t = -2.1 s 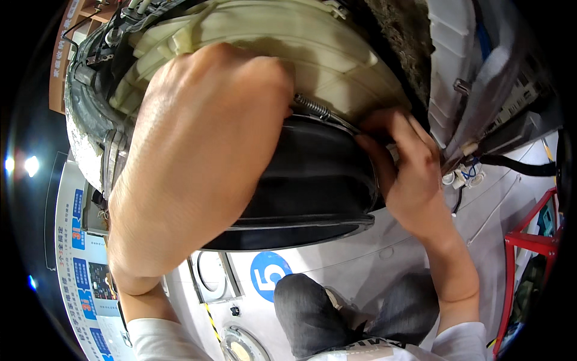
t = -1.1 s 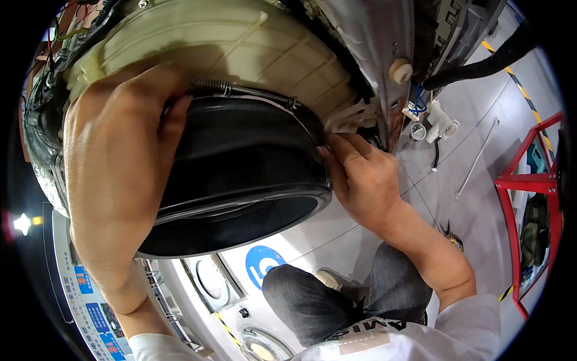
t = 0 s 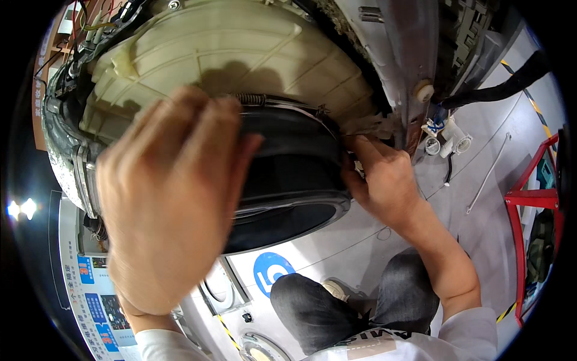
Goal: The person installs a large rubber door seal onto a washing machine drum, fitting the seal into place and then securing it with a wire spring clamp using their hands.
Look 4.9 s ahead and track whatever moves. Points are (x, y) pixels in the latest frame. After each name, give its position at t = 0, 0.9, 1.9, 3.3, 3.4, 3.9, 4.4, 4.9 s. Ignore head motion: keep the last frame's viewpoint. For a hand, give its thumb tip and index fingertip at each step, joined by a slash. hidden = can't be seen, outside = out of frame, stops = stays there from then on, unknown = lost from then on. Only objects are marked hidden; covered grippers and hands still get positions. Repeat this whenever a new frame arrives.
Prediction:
black rubber door seal: (266, 171) (300, 195) (296, 208) (219, 167) (216, 165) (221, 163) (217, 166) (216, 166)
wire spring clamp ring: (252, 99) (309, 109) (224, 92) (209, 93) (208, 94) (209, 95) (209, 100) (207, 101)
left hand: (239, 146)/(227, 122) (288, 167)/(301, 146) (314, 161)/(323, 152) (311, 182)/(317, 161) (310, 184)/(316, 162) (311, 188)/(314, 169) (319, 174)/(321, 162) (324, 175)/(325, 161)
right hand: (348, 163)/(349, 146) (341, 159)/(349, 150) (342, 185)/(351, 180) (335, 171)/(345, 167) (337, 165)/(347, 163) (342, 157)/(354, 150) (340, 169)/(352, 165) (338, 168)/(351, 169)

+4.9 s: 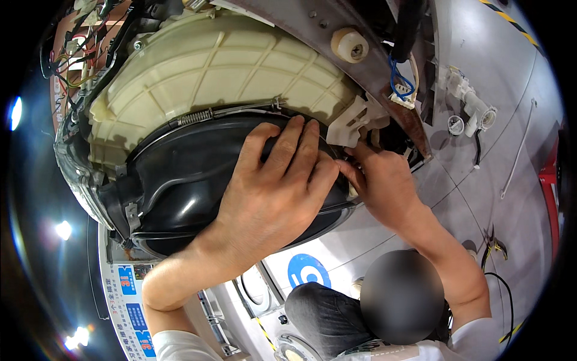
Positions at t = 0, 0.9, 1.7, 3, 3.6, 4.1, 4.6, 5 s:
black rubber door seal: (207, 176) (206, 178) (238, 179) (234, 167) (232, 165) (235, 163) (234, 178) (235, 177)
wire spring clamp ring: (196, 117) (184, 114) (169, 106) (171, 104) (171, 100) (169, 99) (170, 90) (172, 87)
left hand: (313, 174)/(311, 159) (303, 174)/(308, 154) (336, 233)/(348, 208) (308, 185)/(318, 172) (311, 188)/(314, 179) (312, 188)/(315, 181) (322, 206)/(334, 183) (319, 189)/(330, 172)
right hand: (338, 164)/(355, 163) (341, 154)/(345, 147) (339, 185)/(349, 182) (339, 180)/(348, 169) (338, 158)/(349, 152) (339, 154)/(344, 152) (340, 167)/(349, 156) (341, 172)/(348, 176)

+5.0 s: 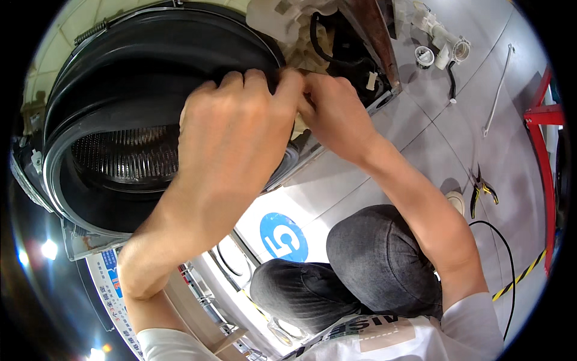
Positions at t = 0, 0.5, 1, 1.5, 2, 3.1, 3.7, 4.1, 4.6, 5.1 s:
black rubber door seal: (158, 113) (153, 102) (152, 101) (154, 106) (160, 114) (168, 103) (184, 110) (186, 120) (165, 120) (165, 120)
wire spring clamp ring: (92, 32) (90, 32) (86, 40) (87, 37) (87, 31) (88, 22) (157, 35) (150, 39) (102, 40) (111, 30)
left hand: (259, 109)/(270, 86) (243, 103)/(251, 92) (245, 105)/(250, 95) (251, 114)/(257, 95) (255, 163)/(245, 140) (272, 111)/(259, 110) (239, 146)/(237, 132) (298, 155)/(273, 132) (34, 103)/(33, 90) (84, 48)/(85, 39)
right hand: (289, 93)/(300, 100) (286, 87)/(296, 94) (289, 89)/(298, 90) (287, 92)/(299, 93) (289, 123)/(299, 119) (295, 93)/(298, 89) (301, 101)/(307, 101) (314, 104)/(317, 102) (234, 30)/(218, 7) outside

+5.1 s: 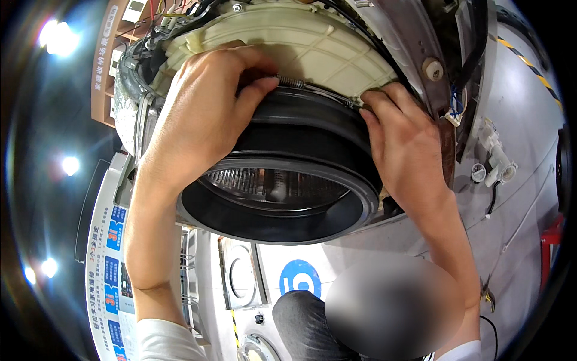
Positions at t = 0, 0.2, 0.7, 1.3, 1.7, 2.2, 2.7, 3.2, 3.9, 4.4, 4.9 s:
wire spring clamp ring: (291, 82) (291, 83) (292, 85) (289, 83) (287, 83) (287, 83) (282, 82) (238, 62) (239, 53) (234, 51) (231, 48)
left hand: (267, 82)/(263, 69) (267, 81)/(263, 71) (268, 80)/(264, 72) (265, 81)/(266, 75) (256, 82)/(261, 74) (258, 82)/(261, 76) (250, 79)/(255, 67) (342, 229)/(330, 205) (362, 197)/(351, 179) (347, 186)/(342, 175) (357, 201)/(348, 190)
right hand: (373, 112)/(371, 100) (371, 114)/(370, 100) (367, 111)/(368, 103) (369, 112)/(371, 105) (369, 111)/(372, 106) (368, 108)/(370, 105) (388, 168)/(386, 158) (377, 195)/(376, 193) (370, 186)/(375, 188) (368, 189)/(376, 184) (371, 188)/(379, 184)

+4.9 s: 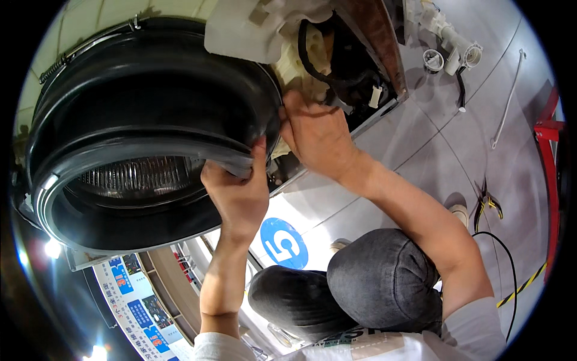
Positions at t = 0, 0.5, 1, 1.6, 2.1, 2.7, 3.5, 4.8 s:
black rubber door seal: (153, 131) (153, 113) (187, 183) (202, 125) (224, 121) (212, 149) (229, 185) (165, 148)
wire spring clamp ring: (52, 70) (283, 95) (270, 142) (270, 142) hidden hidden hidden hidden
left hand: (268, 145)/(251, 136) (299, 204)/(277, 178) (253, 171)/(239, 159) (229, 172)/(207, 162) (235, 156)/(224, 136) (259, 144)/(250, 116) (273, 139)/(268, 114) (294, 197)/(294, 189)
right hand: (286, 119)/(293, 111) (288, 113)/(295, 100) (338, 165)/(340, 160) (499, 193)/(498, 195) (494, 141)/(493, 139) (333, 167)/(324, 157) (292, 157)/(278, 150) (313, 147)/(293, 139)

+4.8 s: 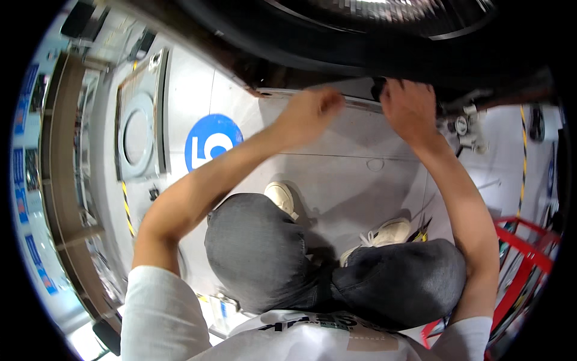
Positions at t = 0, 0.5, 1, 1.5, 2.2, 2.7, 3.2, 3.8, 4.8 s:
wire spring clamp ring: hidden (336, 28) (330, 2) outside outside outside outside hidden hidden
left hand: (339, 108)/(339, 101) (355, 52)/(349, 39) (328, 40)/(333, 38) (324, 40)/(325, 38) (331, 45)/(324, 39) (319, 60)/(316, 47) (201, 21)/(201, 13) unknown
right hand: (388, 89)/(384, 70) (403, 78)/(410, 65) (416, 92)/(418, 63) (428, 96)/(428, 78) (418, 103)/(419, 80) (404, 110)/(408, 82) (384, 111)/(387, 96) (376, 128)/(374, 107) unknown

